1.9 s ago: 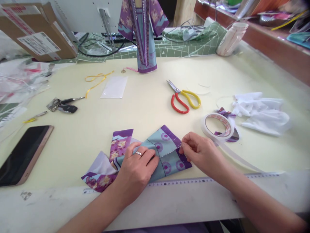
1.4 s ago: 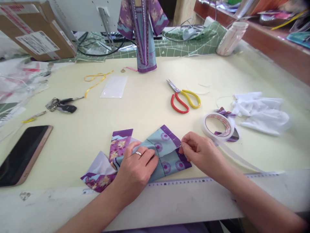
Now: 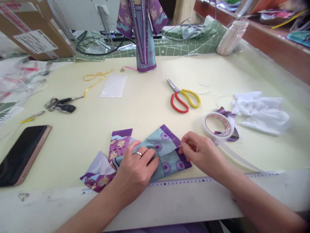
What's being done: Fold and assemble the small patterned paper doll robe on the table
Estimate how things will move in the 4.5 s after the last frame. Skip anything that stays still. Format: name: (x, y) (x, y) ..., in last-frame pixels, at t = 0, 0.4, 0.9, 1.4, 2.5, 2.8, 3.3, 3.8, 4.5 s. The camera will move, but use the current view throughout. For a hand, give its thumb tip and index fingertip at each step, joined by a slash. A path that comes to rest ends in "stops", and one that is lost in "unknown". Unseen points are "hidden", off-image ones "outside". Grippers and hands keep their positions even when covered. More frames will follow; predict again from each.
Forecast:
blue and purple patterned doll robe: (149, 145) (149, 145) (149, 145) (149, 145) (129, 158) stops
left hand: (152, 160)/(157, 160) (154, 163)/(158, 161) (154, 162)/(158, 160) (151, 160)/(157, 160) (172, 155)/(169, 155) (171, 149)/(169, 153) (167, 150)/(167, 155) (166, 149)/(166, 155) (168, 151)/(167, 156)

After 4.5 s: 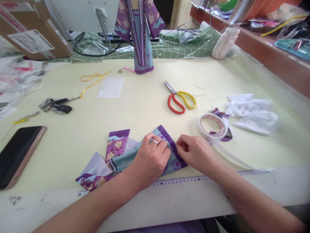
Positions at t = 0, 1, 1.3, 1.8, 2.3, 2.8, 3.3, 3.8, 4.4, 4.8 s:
blue and purple patterned doll robe: (128, 157) (129, 156) (129, 157) (130, 157) (129, 157) (129, 157) (129, 157) (162, 155) (152, 153) (156, 143)
left hand: (165, 151)/(164, 156) (166, 154)/(172, 150) (166, 155)/(173, 151) (165, 154)/(173, 150) (165, 155)/(172, 151) (165, 156)/(172, 151) (165, 156)/(172, 150) (157, 157)/(162, 154) (152, 174)/(153, 161) (168, 179)/(166, 153)
right hand: (180, 146)/(181, 149) (181, 146)/(181, 149) (181, 146)/(181, 150) (181, 146)/(182, 150) (182, 146)/(182, 150) (181, 145)/(183, 149) (186, 150)/(178, 148) (189, 154)/(178, 150) (179, 164)/(175, 147) (180, 163)/(175, 147)

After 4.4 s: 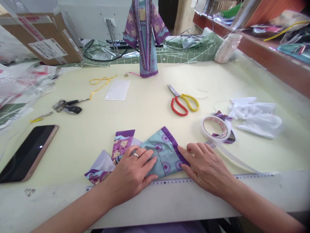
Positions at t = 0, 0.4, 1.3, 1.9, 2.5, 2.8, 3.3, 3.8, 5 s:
blue and purple patterned doll robe: (156, 153) (160, 143) (151, 154) (141, 165) (141, 165) (141, 164) (140, 165) (140, 165) (148, 162)
left hand: (156, 172)/(157, 160) (171, 178)/(170, 152) (158, 164)/(160, 142) (121, 170)/(126, 168) (120, 170)/(125, 171) (119, 168)/(122, 171) (115, 173)/(122, 173) (114, 175)/(123, 176) (139, 202)/(141, 167)
right hand: (182, 164)/(178, 148) (183, 163)/(178, 148) (184, 161)/(178, 147) (174, 163)/(170, 157) (161, 169)/(155, 165) (159, 171)/(153, 163) (159, 171)/(154, 163) (158, 171)/(154, 163) (163, 169)/(155, 161)

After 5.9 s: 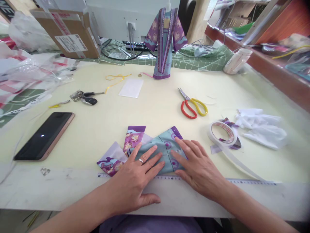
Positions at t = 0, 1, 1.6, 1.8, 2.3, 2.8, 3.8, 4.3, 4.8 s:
blue and purple patterned doll robe: (154, 144) (149, 157) (146, 157) (143, 164) (141, 166) (129, 212) (155, 160) (154, 141) (150, 130)
left hand: (161, 199)/(167, 163) (128, 151)/(133, 141) (114, 125)/(116, 126) (102, 126)/(107, 125) (128, 161)/(131, 159) (102, 172)/(107, 174) (129, 143)/(127, 144) (98, 120)/(97, 112) (74, 38)/(57, 8)
right hand: (178, 168)/(173, 152) (186, 144)/(186, 144) (178, 129)/(178, 132) (190, 133)/(190, 133) (158, 159)/(153, 160) (169, 192)/(164, 204) (145, 122)/(145, 123) (222, 106)/(233, 100) (233, 65)/(247, 49)

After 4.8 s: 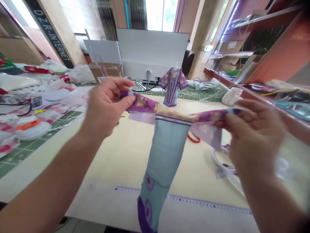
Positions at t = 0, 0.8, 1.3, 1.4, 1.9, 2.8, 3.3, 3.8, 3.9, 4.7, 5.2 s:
left hand: (136, 100)/(132, 90) (146, 178)/(146, 169) (154, 174)/(153, 165) (153, 171)/(154, 165) (159, 167)/(160, 158) (154, 172)/(159, 172) (153, 183)/(155, 173) (161, 165)/(163, 150) (167, 156)/(169, 145) (161, 141)/(164, 138) (153, 138)/(159, 137)
right hand: (215, 114)/(223, 106) (182, 179)/(178, 176) (184, 172)/(180, 173) (186, 171)/(182, 172) (189, 167)/(186, 168) (194, 165)/(190, 166) (187, 184)/(184, 182) (180, 161)/(177, 151) (181, 153)/(179, 147) (180, 148)/(176, 143) (160, 182)/(157, 183)

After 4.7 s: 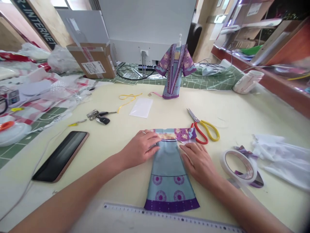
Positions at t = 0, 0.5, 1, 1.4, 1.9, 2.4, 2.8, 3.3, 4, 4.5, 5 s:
blue and purple patterned doll robe: (168, 161) (166, 162) (164, 159) (142, 155) (162, 156) (164, 156) (164, 153) (159, 194) (174, 160) (174, 159) (167, 166)
left hand: (158, 148)/(162, 142) (150, 142)/(156, 140) (143, 135)/(147, 137) (150, 111)/(157, 108) (150, 161)/(154, 148) (141, 141)/(142, 134) (143, 127)/(141, 129) unknown
right hand: (183, 156)/(178, 148) (157, 202)/(154, 203) (187, 183)/(185, 185) (191, 197)/(188, 202) (193, 202)/(184, 184) (184, 144)/(182, 138) (174, 127)/(176, 131) (261, 157)/(252, 141) (190, 153)/(185, 147) (193, 198)/(189, 202) (187, 180)/(188, 179)

